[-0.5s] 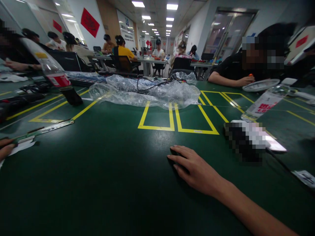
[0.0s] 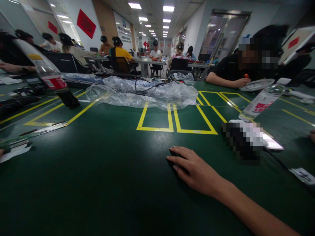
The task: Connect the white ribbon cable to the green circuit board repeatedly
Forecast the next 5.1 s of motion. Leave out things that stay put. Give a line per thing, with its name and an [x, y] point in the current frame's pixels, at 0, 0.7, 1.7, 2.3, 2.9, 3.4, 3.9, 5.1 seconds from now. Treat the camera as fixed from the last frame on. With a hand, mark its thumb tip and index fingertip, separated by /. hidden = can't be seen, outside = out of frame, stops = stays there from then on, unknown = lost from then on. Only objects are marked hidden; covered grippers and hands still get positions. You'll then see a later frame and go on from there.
white ribbon cable: hidden [97, 179] [144, 190] [149, 179] [149, 179] [150, 189] [149, 182] [153, 182]
long green circuit board: [25, 137] [25, 137] [25, 137] [49, 133] [64, 130] [147, 141] [146, 151] [142, 147]
right hand: [177, 168]/[166, 158] [177, 168]/[166, 158] [172, 181]/[159, 163] [175, 180]/[163, 164] [175, 181]/[163, 164] [174, 178]/[162, 163] [175, 181]/[162, 164] [175, 176]/[164, 164]

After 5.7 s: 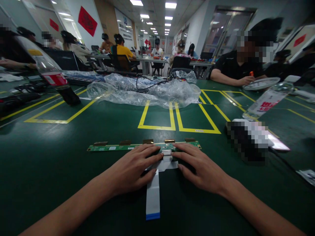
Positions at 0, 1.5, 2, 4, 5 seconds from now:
white ribbon cable: [154, 182] [154, 181] [144, 188] hidden [152, 179]
long green circuit board: [144, 146] [143, 147] [143, 149] [52, 133] [52, 133]
left hand: [154, 169]/[165, 155] [156, 167]/[165, 155] [155, 163]/[160, 150] unknown
right hand: [181, 168]/[170, 156] [179, 169]/[170, 154] [177, 177]/[166, 160] [180, 170]/[170, 163] [178, 181]/[165, 164]

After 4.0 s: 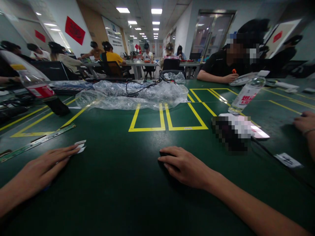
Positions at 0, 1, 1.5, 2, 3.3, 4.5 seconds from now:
white ribbon cable: hidden [141, 178] [142, 180] [142, 180] [140, 186] [138, 189]
long green circuit board: [34, 143] [34, 143] hidden hidden [120, 145] [119, 146]
right hand: [167, 166]/[158, 161] [165, 177]/[153, 162] [166, 178]/[153, 164] [167, 178]/[154, 165] [164, 177]/[151, 162] [166, 169]/[156, 156]

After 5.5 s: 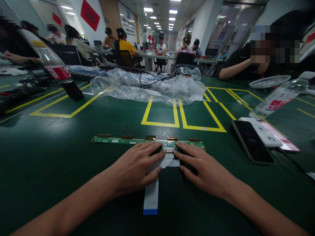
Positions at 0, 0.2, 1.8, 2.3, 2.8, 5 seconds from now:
white ribbon cable: [154, 184] [154, 183] hidden hidden [70, 180] [155, 181]
long green circuit board: [148, 142] [147, 142] hidden [41, 127] [41, 127] [53, 130]
right hand: [182, 169]/[173, 152] [182, 168]/[173, 152] [186, 163]/[176, 154] [186, 163]/[176, 154] [186, 164]/[177, 156] [182, 184]/[170, 171]

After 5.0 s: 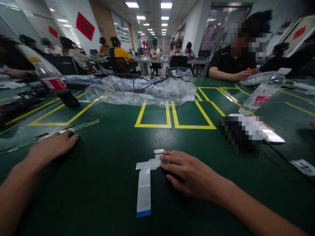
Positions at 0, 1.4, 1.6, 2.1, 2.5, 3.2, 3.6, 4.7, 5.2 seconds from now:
long green circuit board: [49, 137] [128, 147] [130, 148] [129, 147] [134, 142] [136, 141] [136, 141] hidden hidden
left hand: [82, 131]/[75, 134] [147, 165]/[157, 151] [146, 165]/[158, 152] [145, 165]/[157, 153] [143, 163]/[156, 152] [145, 164]/[156, 151] [148, 164]/[157, 151] unknown
right hand: [170, 179]/[159, 168] [168, 180]/[156, 162] [167, 180]/[155, 161] [171, 164]/[163, 148] [171, 167]/[162, 151] [169, 169]/[162, 152] [169, 169]/[162, 151] [171, 166]/[163, 152] [171, 165]/[163, 152]

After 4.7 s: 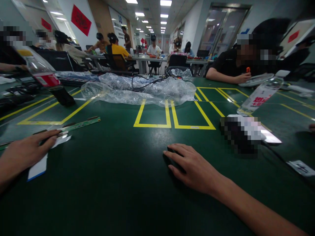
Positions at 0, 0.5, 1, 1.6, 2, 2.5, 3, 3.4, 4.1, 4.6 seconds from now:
white ribbon cable: hidden hidden hidden [146, 157] [144, 190] [143, 177] [143, 177] [143, 177] [144, 178] [143, 183]
long green circuit board: hidden hidden [43, 130] [43, 130] [43, 130] [43, 130] [67, 134] [84, 136] [125, 144] [128, 146]
right hand: [172, 168]/[163, 153] [172, 167]/[163, 153] [172, 168]/[163, 154] [171, 169]/[163, 154] [168, 177]/[157, 162] [170, 175]/[157, 164] [171, 174]/[156, 163] [171, 175]/[157, 164] [169, 175]/[157, 164] [168, 178]/[155, 164]

